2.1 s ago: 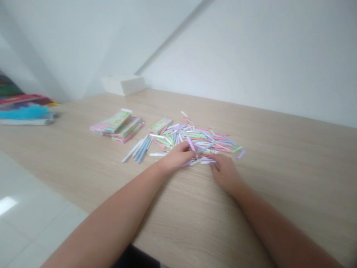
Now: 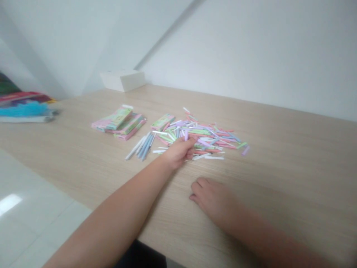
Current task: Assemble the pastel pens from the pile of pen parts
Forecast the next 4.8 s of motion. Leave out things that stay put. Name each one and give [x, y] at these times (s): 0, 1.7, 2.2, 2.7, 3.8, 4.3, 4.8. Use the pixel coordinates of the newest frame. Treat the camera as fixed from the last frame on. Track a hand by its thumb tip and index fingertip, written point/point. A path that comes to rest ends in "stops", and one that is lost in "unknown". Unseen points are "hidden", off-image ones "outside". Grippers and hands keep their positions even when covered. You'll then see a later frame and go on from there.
purple pen barrel: hidden [216, 161] [215, 160] [215, 159] [217, 159] [210, 166] [209, 165]
purple pen tube: [186, 136] hidden [200, 167] [199, 161] [199, 161] [195, 161] [191, 162]
left hand: [201, 137]/[194, 143] [197, 136]/[190, 154] [204, 144]/[196, 172] [202, 139]/[194, 166] [197, 159]/[194, 160] [193, 162]/[193, 161] [180, 164]/[189, 157]
right hand: [193, 195]/[196, 195] [210, 159]/[206, 152] unknown

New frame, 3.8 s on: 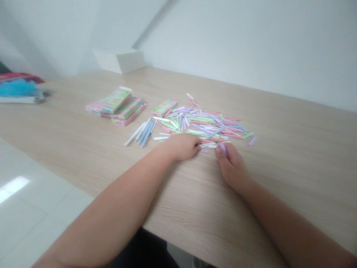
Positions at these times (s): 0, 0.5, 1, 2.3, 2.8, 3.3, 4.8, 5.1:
purple pen barrel: [223, 148] [213, 155] [213, 155] [220, 152] [309, 159] hidden [215, 147] [217, 134]
purple pen tube: [203, 150] [199, 150] [194, 150] [196, 148] [196, 148] [197, 148] hidden hidden
left hand: [201, 148]/[198, 149] [197, 150]/[197, 150] [183, 152]/[192, 145] [188, 150]/[192, 148] [189, 150]/[191, 148] [189, 150]/[191, 148] [200, 140]/[199, 140] [201, 140]/[199, 139]
right hand: [217, 147]/[218, 155] [211, 156]/[206, 153] [209, 155]/[207, 152] [217, 153]/[214, 151] [291, 156]/[298, 172] unknown

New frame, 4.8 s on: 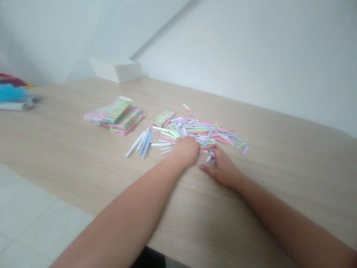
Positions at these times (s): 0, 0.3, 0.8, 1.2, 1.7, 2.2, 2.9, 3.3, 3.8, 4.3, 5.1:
purple pen barrel: [213, 156] [214, 144] [233, 141] [230, 197] [217, 156] [225, 135] [218, 142] [238, 151] [279, 168] [251, 166] [226, 130]
purple pen cap: [216, 149] [216, 149] [216, 149] [216, 149] [216, 149] [216, 149] [227, 164] [236, 174] [236, 174] hidden hidden
right hand: [201, 167]/[207, 148] [203, 155]/[208, 141] [220, 143]/[223, 139] [217, 214]/[222, 184] [209, 165]/[215, 151] [219, 139]/[218, 138] [216, 142]/[215, 144] [215, 144]/[214, 146] [260, 164]/[270, 175] [246, 168]/[250, 174] [220, 132]/[221, 134]

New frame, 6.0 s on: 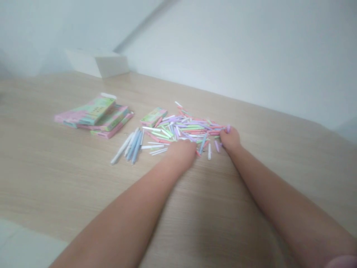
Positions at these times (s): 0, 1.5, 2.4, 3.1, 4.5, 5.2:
purple pen barrel: [228, 129] [205, 133] [200, 146] [223, 145] [206, 133] [238, 166]
left hand: [192, 151]/[191, 152] [193, 156]/[192, 153] [186, 149]/[187, 149] [185, 146]/[182, 142] [186, 143]/[186, 142] [209, 152]/[208, 155]
right hand: [223, 132]/[223, 134] [200, 136]/[203, 139] [200, 150]/[200, 152] [214, 144]/[220, 151] [200, 135]/[200, 137] [220, 172]/[233, 175]

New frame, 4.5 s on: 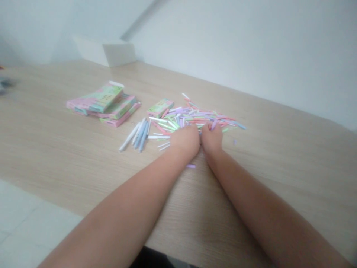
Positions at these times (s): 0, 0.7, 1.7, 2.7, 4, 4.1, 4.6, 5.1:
purple pen barrel: [214, 125] [245, 160] [237, 166] [236, 166] [236, 169] [237, 169] [238, 169] [295, 158]
white pen refill: hidden [222, 144] [219, 158] [219, 160] [219, 163] stops
left hand: [193, 135]/[192, 134] [217, 144]/[215, 147] [215, 155]/[213, 158] [214, 156]/[213, 159] [214, 159]/[213, 163] [214, 159]/[214, 163] [215, 161]/[214, 164] [216, 162]/[215, 166]
right hand: [207, 127]/[208, 130] [226, 164]/[239, 169] [227, 167]/[229, 171] [226, 168]/[233, 174] [226, 170]/[229, 175] [226, 171]/[229, 175] [227, 172]/[230, 177] [269, 152]/[267, 156]

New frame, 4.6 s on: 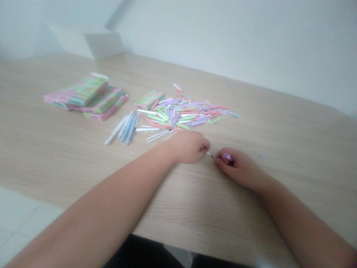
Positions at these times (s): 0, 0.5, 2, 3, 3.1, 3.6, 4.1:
purple pen barrel: [228, 157] [284, 141] [215, 101] [256, 146] [258, 149] [256, 156] [265, 161]
purple pen tube: [181, 156] [181, 156] [181, 156] [170, 156] [176, 155] [205, 154] [213, 152]
white pen refill: [209, 154] [210, 154] [210, 120] [220, 148] [223, 151] [221, 155] [223, 155]
left hand: [204, 151]/[205, 154] [205, 151]/[206, 155] [207, 124]/[209, 129] [189, 161]/[191, 151] [181, 167]/[185, 156] [208, 158]/[208, 157] [217, 156]/[215, 152]
right hand: [218, 161]/[221, 165] [258, 137]/[257, 142] [200, 105]/[204, 108] [231, 140]/[245, 151] [234, 143]/[247, 154] [230, 149]/[244, 161] [238, 150]/[252, 166]

